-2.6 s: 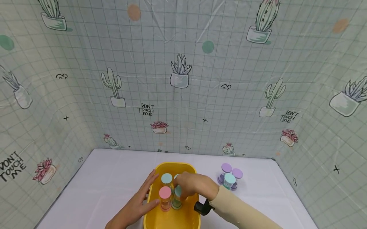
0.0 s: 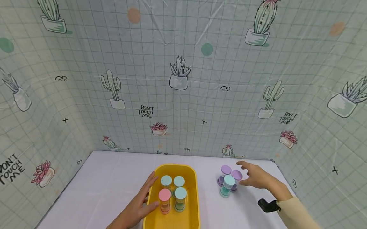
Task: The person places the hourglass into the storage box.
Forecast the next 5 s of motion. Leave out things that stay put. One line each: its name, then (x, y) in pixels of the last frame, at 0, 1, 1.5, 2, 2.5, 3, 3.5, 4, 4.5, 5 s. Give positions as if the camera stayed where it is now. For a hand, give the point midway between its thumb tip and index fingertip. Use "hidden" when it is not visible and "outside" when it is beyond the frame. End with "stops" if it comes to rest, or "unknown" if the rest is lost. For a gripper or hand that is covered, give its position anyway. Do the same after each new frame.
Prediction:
purple hourglass: (235, 180) (236, 181) (243, 176) (243, 169) (224, 160) (190, 174) (172, 193) (164, 208) (165, 212) (164, 213)
right hand: (238, 173) (235, 177) (243, 171) (243, 166) (224, 157) (191, 170) (173, 190) (163, 205) (166, 207) (164, 209)

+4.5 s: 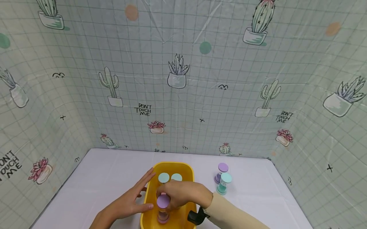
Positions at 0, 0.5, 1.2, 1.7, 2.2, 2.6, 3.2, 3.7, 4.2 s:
purple hourglass: (221, 173) (221, 173) (221, 173) (221, 173) (221, 173) (221, 173) (220, 174) (210, 172) (205, 167)
right hand: (164, 204) (162, 206) (160, 203) (164, 190) (196, 160) (218, 157) (218, 166) (210, 169) (204, 166)

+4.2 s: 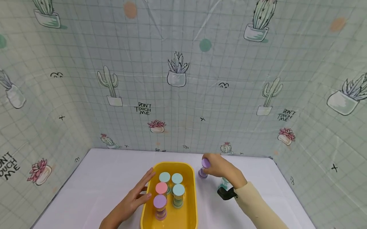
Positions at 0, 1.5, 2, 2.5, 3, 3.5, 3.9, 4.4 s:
purple hourglass: (204, 168) (178, 187) (174, 197) (172, 206) stops
right hand: (205, 166) (178, 184) (174, 194) (173, 202) (173, 204) (173, 205) (174, 206) (181, 181)

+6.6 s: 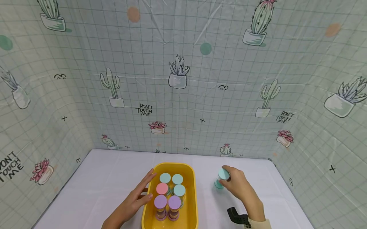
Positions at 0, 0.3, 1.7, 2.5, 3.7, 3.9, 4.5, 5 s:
teal hourglass: (221, 179) (217, 173) (171, 206) (166, 219) stops
right hand: (222, 173) (218, 166) (172, 202) (167, 219) (169, 222) (169, 221) stops

